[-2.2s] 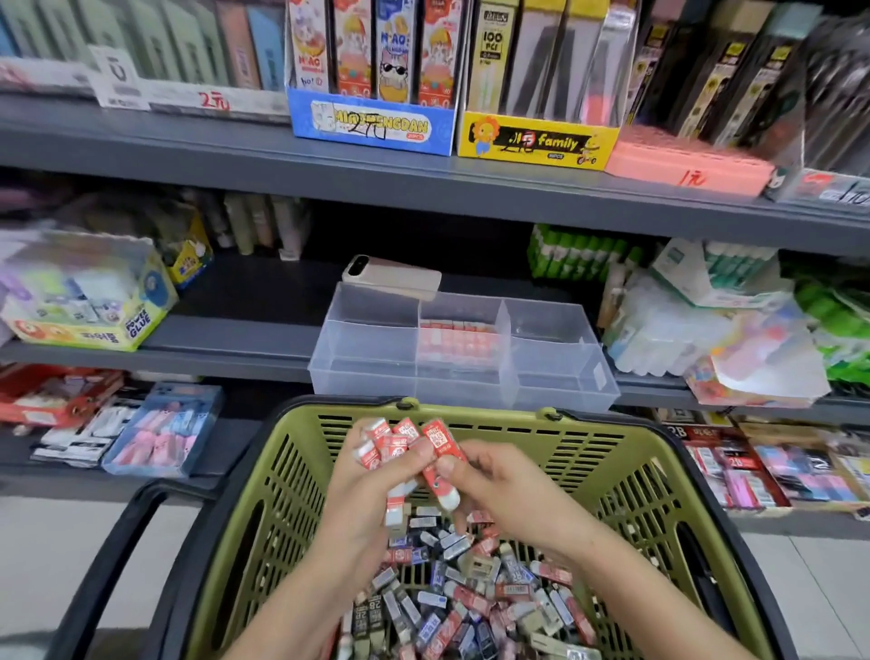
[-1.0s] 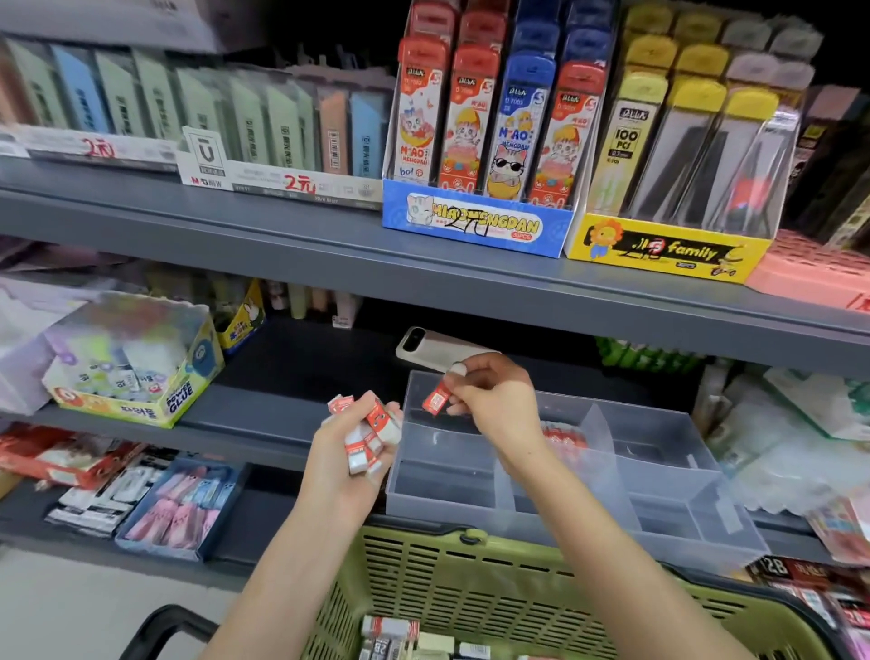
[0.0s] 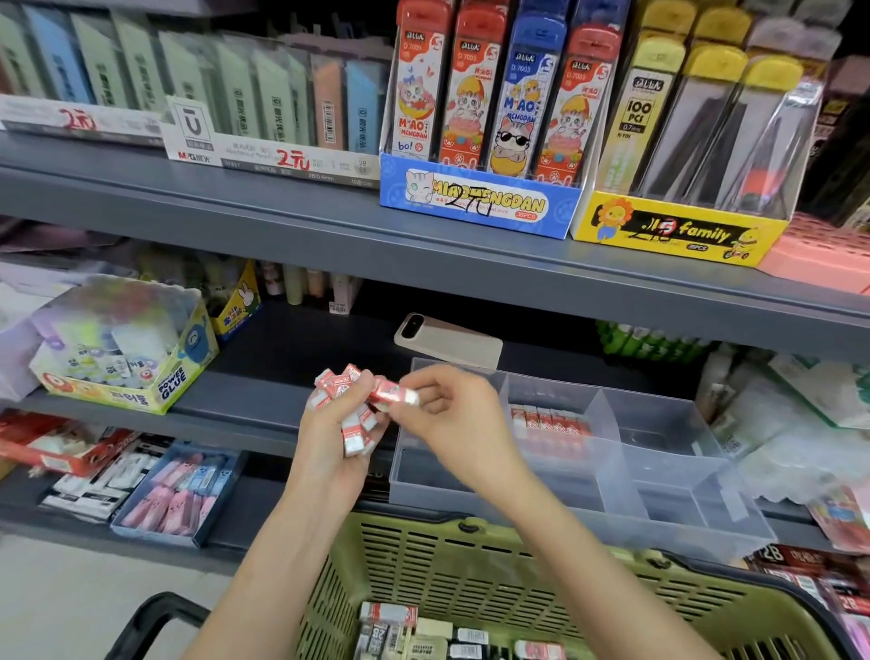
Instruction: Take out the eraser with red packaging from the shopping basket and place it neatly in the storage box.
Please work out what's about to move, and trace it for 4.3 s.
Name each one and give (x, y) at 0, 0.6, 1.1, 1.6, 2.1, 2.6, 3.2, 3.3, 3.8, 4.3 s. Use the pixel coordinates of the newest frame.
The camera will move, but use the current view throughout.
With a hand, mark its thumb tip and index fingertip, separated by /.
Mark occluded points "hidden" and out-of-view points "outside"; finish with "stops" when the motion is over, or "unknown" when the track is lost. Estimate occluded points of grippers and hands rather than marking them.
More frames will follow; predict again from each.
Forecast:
first bunch of red erasers: (348, 406) (350, 405) (353, 406) (345, 417) (351, 421) (354, 414) (397, 395) (430, 389) (463, 396) (433, 409)
red-sleeved eraser: (394, 393) (431, 415) stops
red-sleeved eraser: hidden (370, 391) (376, 392) (466, 343) (445, 418) stops
red-sleeved eraser: hidden hidden hidden hidden (356, 414) (366, 411) (448, 453) (496, 439) (568, 402) (546, 405)
left hand: (374, 377)/(368, 375) (376, 388)/(353, 372) (382, 389)/(356, 372) (358, 373)/(359, 387) (330, 361)/(357, 390) (324, 360)/(363, 386) (418, 357)/(422, 369) (486, 379)/(455, 381) (470, 351)/(475, 374) (457, 393)/(459, 384)
right hand: (386, 402)/(388, 393) (433, 399)/(432, 392) (393, 367)/(401, 390) (478, 341)/(494, 344) (447, 397)/(449, 400) (408, 363)/(408, 381) (454, 464)/(468, 429) (504, 448)/(508, 412) (561, 425)/(554, 418) (504, 414)/(523, 415)

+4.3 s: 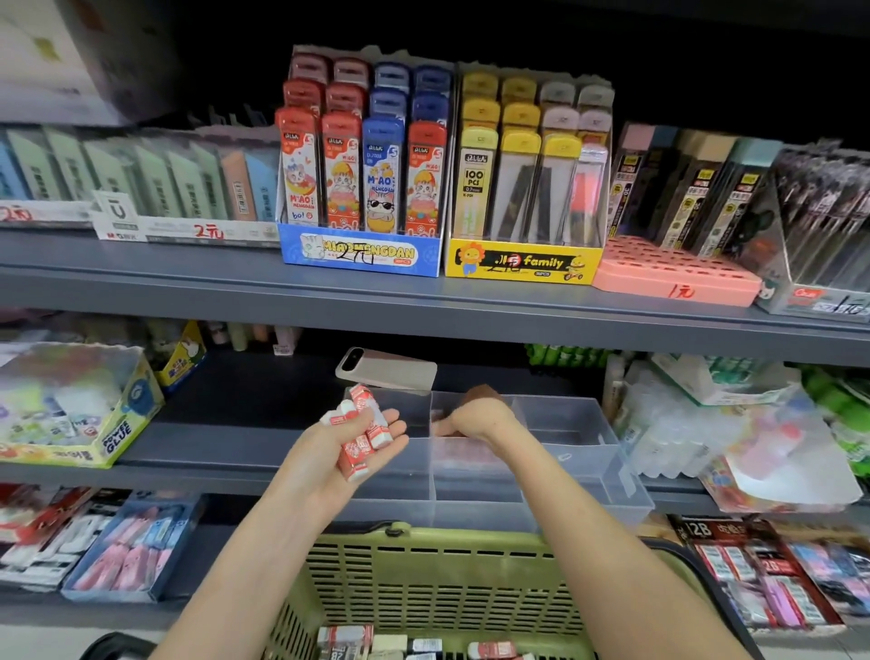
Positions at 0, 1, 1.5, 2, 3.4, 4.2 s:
red-sleeved eraser: (453, 416) (438, 425) stops
red-sleeved eraser: hidden hidden hidden (407, 426) (382, 439) hidden
red-sleeved eraser: hidden hidden hidden (366, 450) (322, 437) (470, 409)
left hand: (376, 414)/(382, 406) (376, 401)/(395, 405) (369, 394)/(368, 406) (417, 414)/(411, 424) (316, 406)/(316, 396) (388, 437)/(389, 427)
right hand: (433, 429)/(451, 428) (458, 400)/(497, 438) (462, 418)/(473, 438) (404, 441)/(403, 429) (367, 405)/(366, 408) (461, 420)/(473, 400)

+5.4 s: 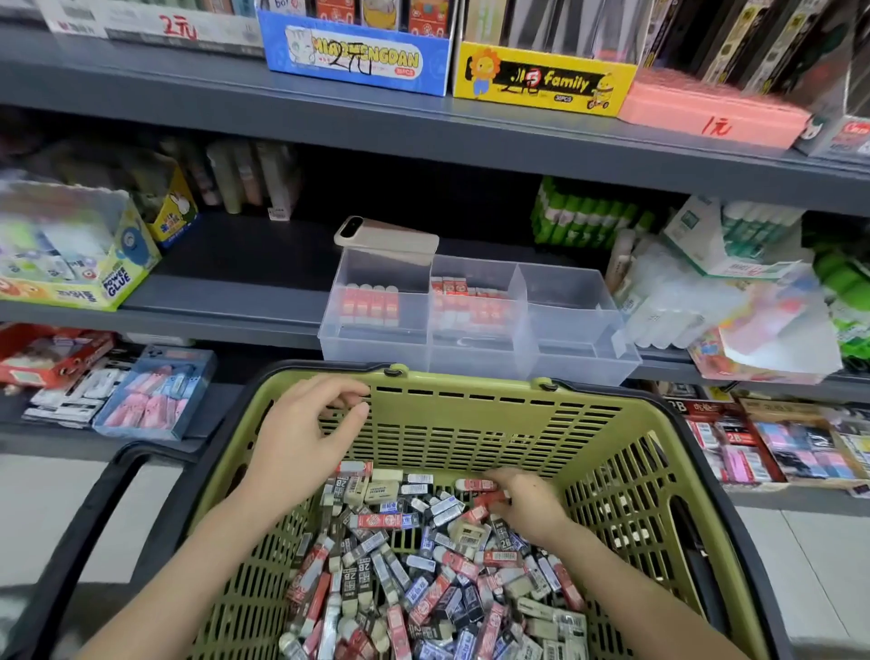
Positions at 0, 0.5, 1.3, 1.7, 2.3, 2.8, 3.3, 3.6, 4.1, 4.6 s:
second bunch of red erasers: hidden hidden hidden (431, 505) (419, 508) (386, 493) (385, 494) (375, 487) (399, 487) (402, 474)
left hand: (362, 408)/(373, 394) (375, 428)/(387, 416) (424, 487)/(428, 486) (451, 474)/(462, 476) (452, 476)/(449, 493) (425, 474)/(415, 477) (423, 474)/(408, 474) (409, 454)/(399, 469) (436, 488)/(426, 473) (433, 469)/(429, 463)
right hand: (490, 493)/(478, 470) (451, 515)/(464, 503) (481, 501)/(477, 500) (447, 505)/(426, 494) (441, 513)/(435, 511) (426, 595)/(428, 540) (431, 607)/(442, 598) (477, 473)/(473, 487) (473, 439)/(451, 452) (461, 481)/(454, 475)

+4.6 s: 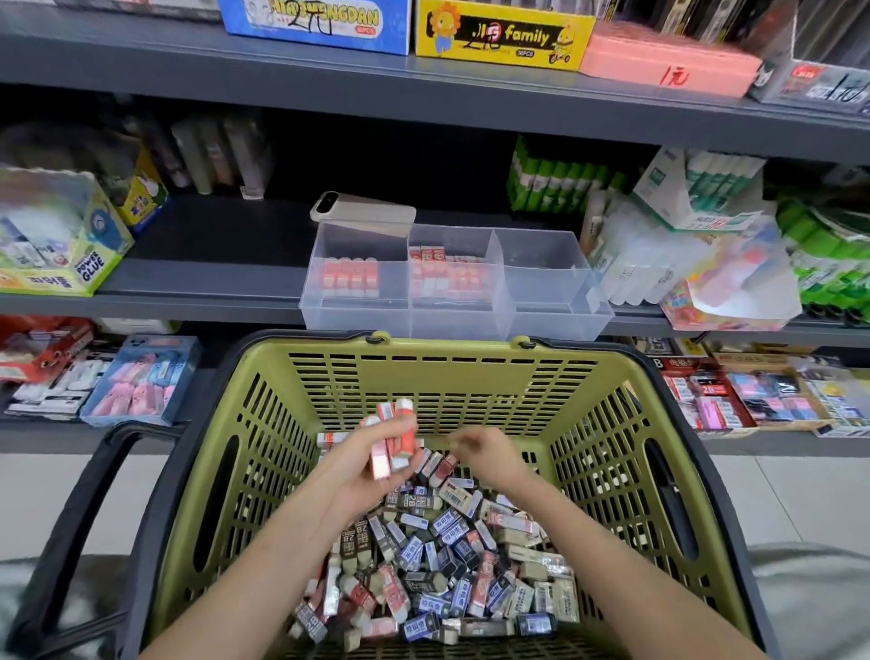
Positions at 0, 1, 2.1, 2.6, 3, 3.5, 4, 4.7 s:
second bunch of red erasers: (391, 435) (389, 460) (361, 408) (276, 269) (270, 254) (266, 261) stops
red-sleeved eraser: hidden hidden (495, 420) (398, 223) (388, 264) hidden hidden hidden
red-sleeved eraser: hidden hidden hidden hidden hidden hidden (271, 239) (382, 252)
left hand: (420, 428)/(417, 424) (421, 431)/(428, 437) (400, 388)/(391, 374) (300, 239)/(290, 232) (287, 218)/(281, 216) (261, 210)/(281, 228) (253, 198)/(306, 224) (251, 201)/(286, 230)
right hand: (449, 442)/(443, 438) (401, 442)/(406, 447) (486, 429)/(483, 419) (398, 214)/(404, 199) (383, 253)/(380, 243) (383, 247)/(400, 249) (259, 250)/(254, 226) (377, 245)/(370, 226)

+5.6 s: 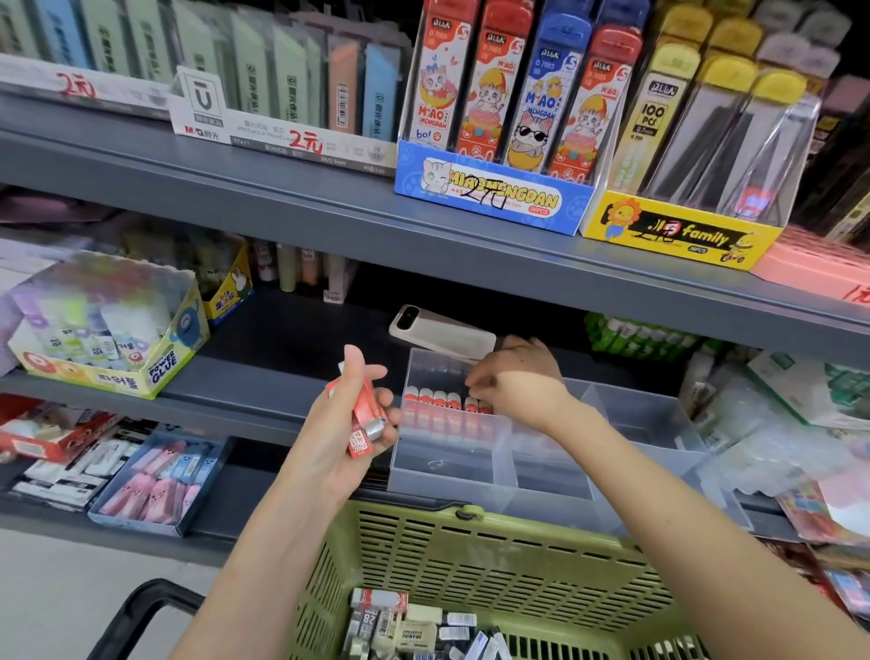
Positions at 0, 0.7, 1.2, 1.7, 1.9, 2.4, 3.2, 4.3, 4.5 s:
second bunch of red erasers: (360, 414) (354, 409) (349, 414) (350, 411) (376, 414) (439, 421) (457, 403) (344, 382) (354, 381)
red-sleeved eraser: hidden (416, 359) (413, 392) stops
red-sleeved eraser: hidden (358, 392) (365, 385) (387, 389) (418, 425) (571, 398) (541, 404) hidden hidden
red-sleeved eraser: hidden hidden hidden hidden hidden hidden (486, 402) (429, 404) (425, 398)
red-sleeved eraser: hidden hidden hidden hidden hidden hidden hidden (357, 376) (376, 375)
left hand: (356, 350)/(391, 369) (338, 341)/(375, 373) (365, 364)/(374, 366) (390, 371)/(387, 382) (440, 396)/(417, 406) (485, 368)/(463, 394) (484, 400)/(479, 386) (366, 359)/(367, 368) (384, 362)/(385, 363)
right hand: (465, 379)/(460, 380) (422, 351)/(435, 338) (419, 378)/(412, 376) (418, 353)/(404, 331) (424, 419)/(423, 391) (577, 398)/(581, 420) (550, 393)/(558, 419) (438, 382)/(434, 381) (435, 387)/(432, 386)

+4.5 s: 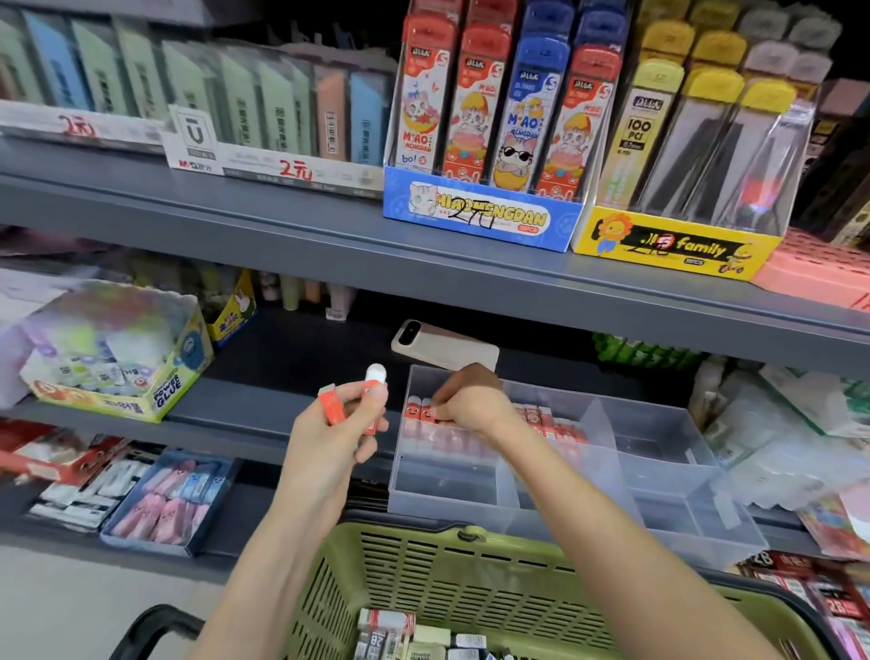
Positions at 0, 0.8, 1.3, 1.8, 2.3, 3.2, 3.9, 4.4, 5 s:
red-sleeved eraser: (372, 396) (451, 417) (443, 415) stops
red-sleeved eraser: (332, 407) (353, 411) (380, 415) (423, 416) (475, 408) (459, 417) (463, 430) stops
red-sleeved eraser: hidden (386, 622) (386, 622) (386, 622) (386, 622) (386, 622) (386, 622) (383, 655) outside
left hand: (379, 383)/(382, 382) (350, 392)/(370, 381) (392, 405)/(389, 392) (419, 412)/(413, 414) (417, 418)/(415, 397) (416, 419)/(420, 402) (342, 552)/(350, 531) (354, 570)/(354, 545) (436, 613)/(433, 559)
right hand: (436, 404)/(434, 402) (453, 399)/(454, 408) (426, 365)/(416, 370) (401, 431)/(391, 407) (464, 378)/(468, 369) (456, 396)/(454, 382) (399, 639)/(396, 634) outside/(399, 624) outside/(411, 633)

